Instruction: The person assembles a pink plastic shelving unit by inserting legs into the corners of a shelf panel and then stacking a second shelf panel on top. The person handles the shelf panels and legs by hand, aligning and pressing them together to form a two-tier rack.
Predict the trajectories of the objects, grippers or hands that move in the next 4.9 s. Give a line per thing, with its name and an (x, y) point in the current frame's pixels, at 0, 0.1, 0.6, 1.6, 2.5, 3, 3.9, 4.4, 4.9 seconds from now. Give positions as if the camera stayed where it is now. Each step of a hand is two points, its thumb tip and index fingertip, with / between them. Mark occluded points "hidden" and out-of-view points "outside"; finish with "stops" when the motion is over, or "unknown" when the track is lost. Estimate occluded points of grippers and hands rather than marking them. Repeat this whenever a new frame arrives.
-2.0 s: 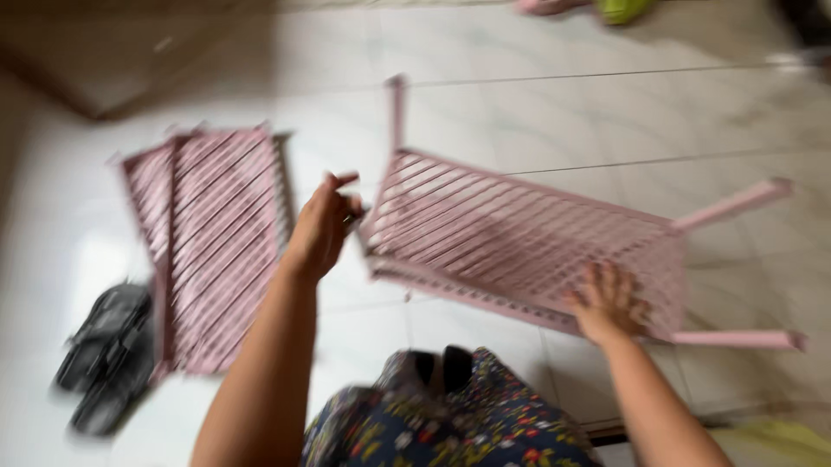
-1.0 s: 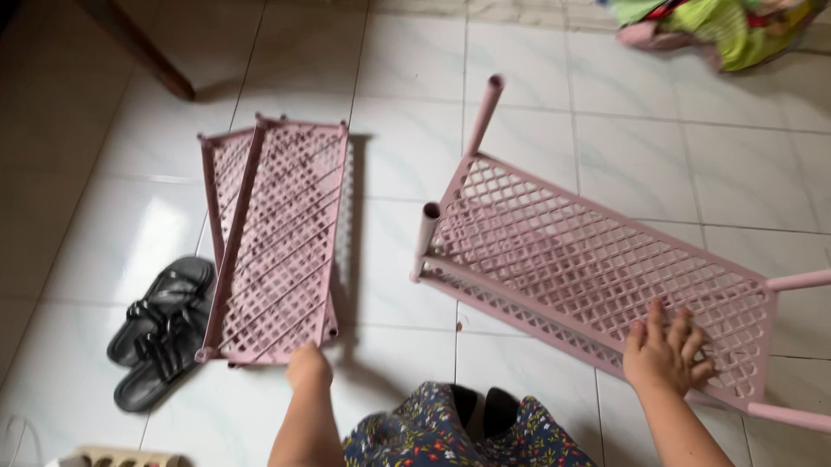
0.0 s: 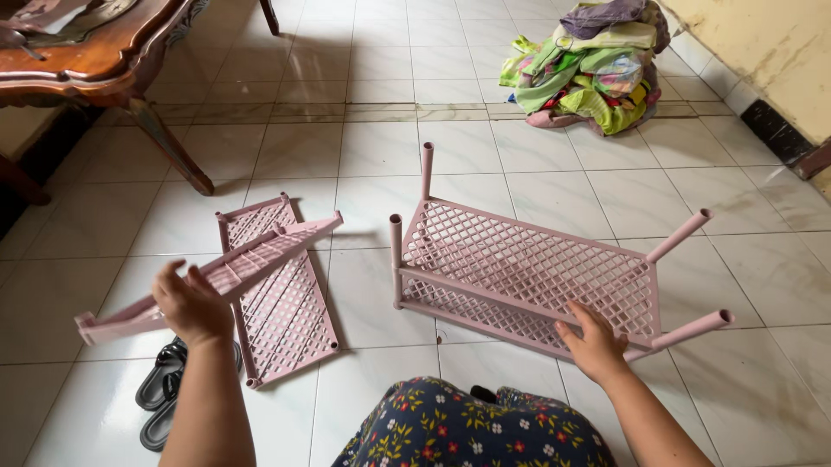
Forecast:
pink lattice shelf panel: (218, 276) (201, 275) (189, 226) (582, 442) (543, 450) (551, 456) (540, 450) (547, 449) (554, 436)
left hand: (191, 266)/(179, 260) (167, 247)/(141, 240) outside (426, 302)/(408, 281) (435, 369)/(406, 319) (512, 451)/(508, 404) (353, 329)/(325, 324) outside/(587, 414) (482, 336)/(455, 295)
right hand: (557, 326)/(571, 300) (562, 337)/(573, 310) (542, 307)/(606, 227) (575, 436)/(591, 383) (671, 411)/(685, 374) (602, 418)/(592, 368) (677, 394)/(689, 360) (672, 373)/(692, 343) (502, 443)/(499, 400)

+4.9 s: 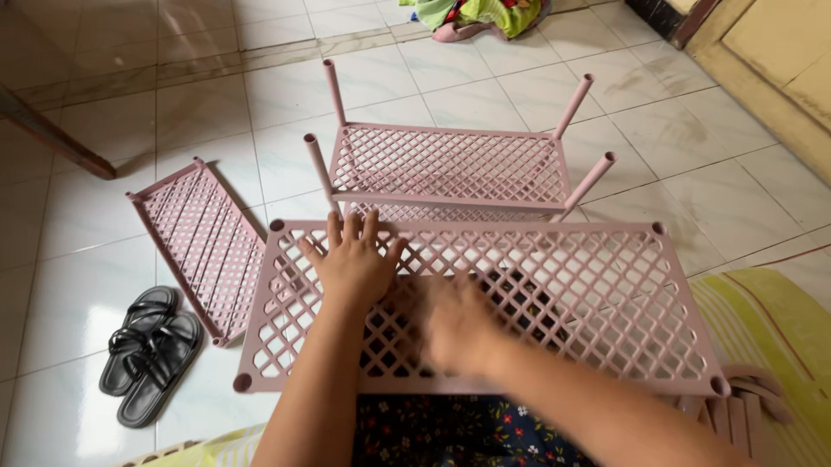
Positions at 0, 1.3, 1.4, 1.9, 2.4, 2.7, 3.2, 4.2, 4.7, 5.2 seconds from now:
pink lattice shelf panel: (474, 306) (478, 308) (477, 311) (472, 309) (472, 311) (462, 307) (458, 308) (456, 312) (470, 307) (465, 306)
left hand: (401, 240)/(372, 211) (408, 286)/(384, 244) (402, 285)/(376, 244) (275, 231)/(270, 257) (192, 328)/(232, 265) (253, 348)/(263, 323) (396, 323)/(370, 270) (441, 328)/(411, 267) (511, 350)/(511, 283) (511, 369)/(495, 294)
right hand: (438, 331)/(432, 299) (439, 340)/(441, 293) (418, 370)/(408, 312) (663, 242)/(661, 245) (750, 297)/(719, 255) (692, 325)/(687, 296) (450, 372)/(446, 308) (554, 284)/(558, 229) (520, 287)/(522, 243) (505, 273)/(511, 224)

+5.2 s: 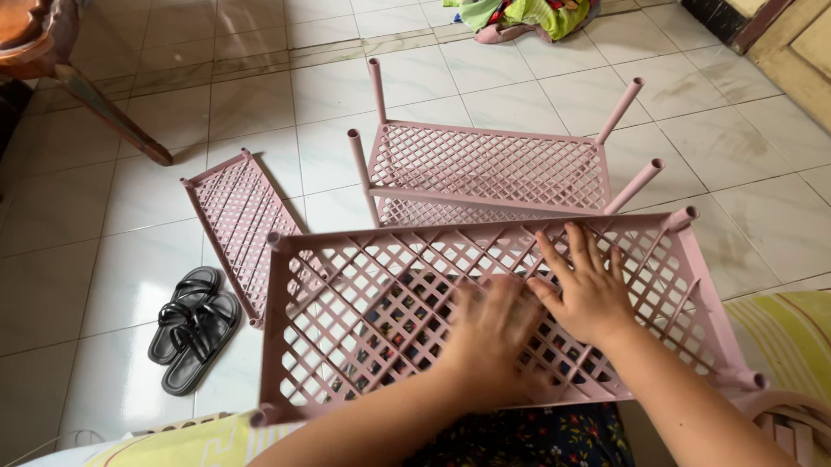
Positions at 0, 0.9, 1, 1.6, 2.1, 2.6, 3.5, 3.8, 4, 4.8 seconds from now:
pink lattice shelf panel: (493, 315) (482, 323) (479, 320) (478, 303) (492, 286) (503, 291) (493, 292) stops
left hand: (540, 382)/(526, 304) (450, 310)/(431, 251) (448, 307)/(429, 250) (443, 285)/(423, 229) (516, 297)/(499, 247) (402, 260)/(359, 236) (446, 272)/(395, 221) (441, 273)/(395, 225) (444, 269)/(400, 225) (414, 251)/(375, 215)
right hand: (535, 283)/(543, 233) (513, 325)/(487, 279) (566, 289)/(560, 232) (489, 323)/(467, 277) (510, 285)/(525, 238) (527, 283)/(536, 236) (455, 336)/(457, 278) (559, 280)/(556, 233) (573, 250)/(605, 210) (589, 269)/(604, 223)

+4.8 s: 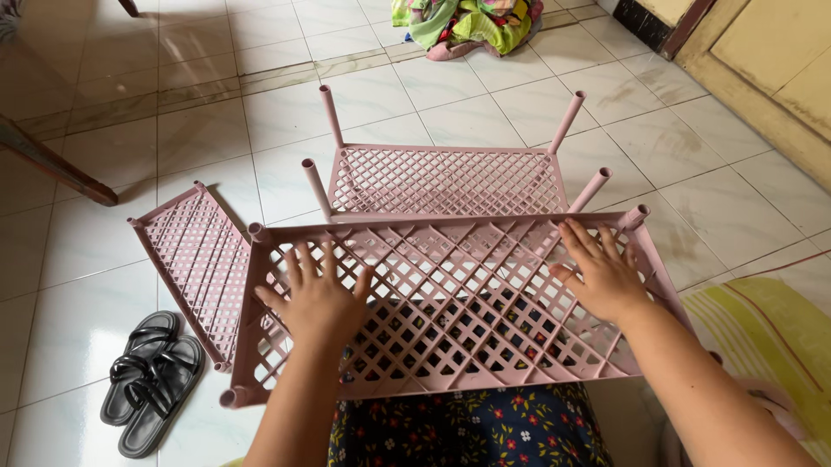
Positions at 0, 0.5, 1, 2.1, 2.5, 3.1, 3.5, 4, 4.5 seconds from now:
pink lattice shelf panel: (461, 304) (463, 303) (462, 305) (481, 255) (480, 253) (413, 330) (428, 335) (453, 303) (468, 320)
left hand: (378, 267)/(337, 233) (365, 303)/(346, 240) (471, 339)/(473, 282) (131, 215)/(184, 239) (147, 221)/(189, 242) (205, 422)/(215, 378) (331, 458)/(304, 462) (309, 466)/(305, 456) (393, 391)/(372, 331)
right hand: (553, 271)/(564, 225) (536, 273)/(542, 233) (533, 267)/(539, 229) outside/(806, 167) (445, 269)/(419, 206) (661, 291)/(648, 299) (590, 247)/(622, 218) (446, 308)/(444, 309) (633, 213)/(646, 237)

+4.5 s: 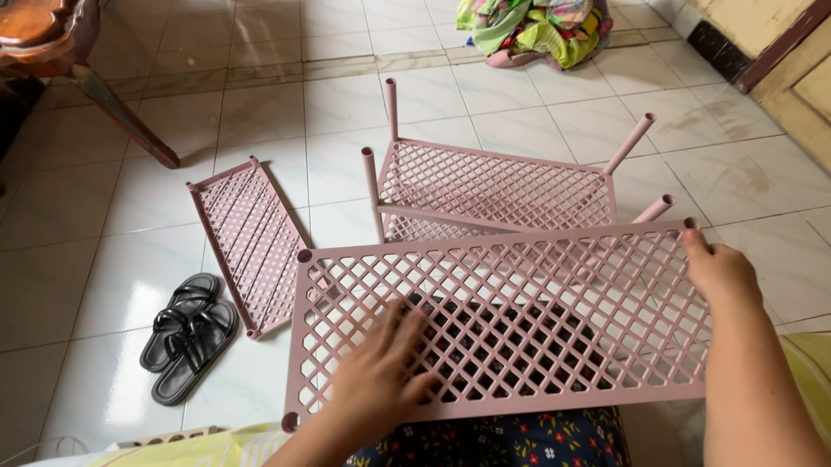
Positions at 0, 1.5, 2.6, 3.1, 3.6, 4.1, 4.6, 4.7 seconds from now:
pink lattice shelf panel: (504, 322) (504, 130) (523, 139) (522, 139) (524, 139) (514, 149) (511, 169) (513, 167)
left hand: (427, 379)/(411, 318) (326, 145)/(332, 148) (359, 131)/(366, 136) (364, 128)/(369, 137) (362, 134)/(368, 139) (359, 144)/(364, 159) (350, 165)/(358, 178) (352, 166)/(359, 178)
right hand: (688, 236)/(698, 262) (734, 162)/(697, 173) (694, 170)/(674, 179) (693, 171)/(677, 183) (694, 174)/(682, 187) (689, 179)/(671, 189) (687, 191)/(669, 199) (686, 185)/(671, 195)

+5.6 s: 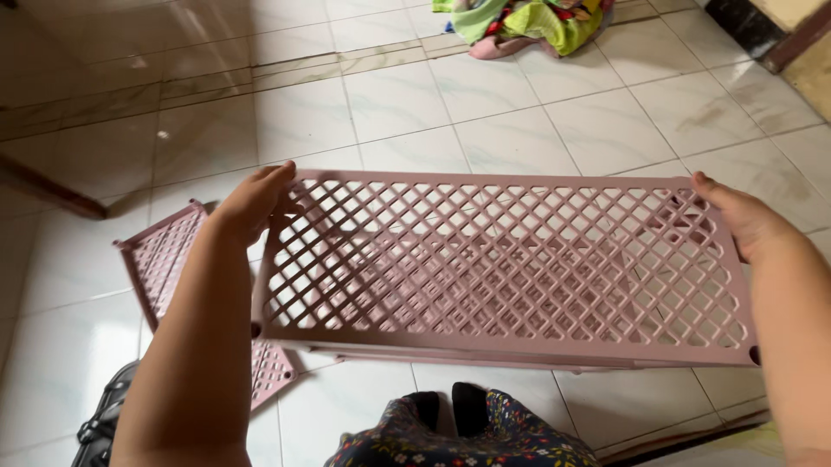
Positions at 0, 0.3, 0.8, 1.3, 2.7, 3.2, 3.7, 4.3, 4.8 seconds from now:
pink lattice shelf panel: (500, 262) (495, 267) (487, 274) (465, 250) (472, 250) (476, 255) (497, 251) (514, 247) (511, 250)
left hand: (290, 163)/(297, 172) (290, 167)/(305, 183) (282, 168)/(299, 178) (291, 265)/(246, 246) (288, 268)/(240, 233) (286, 271)/(237, 236) (298, 259)/(241, 234) (299, 227)/(226, 190) (302, 239)/(243, 194)
right hand: (697, 172)/(674, 191) (703, 164)/(673, 185) (698, 177)/(679, 196) (782, 224)/(804, 215) (695, 247)/(795, 211) (720, 239)/outside (681, 262)/(775, 231) (683, 247)/(719, 250) (682, 247)/(701, 269)

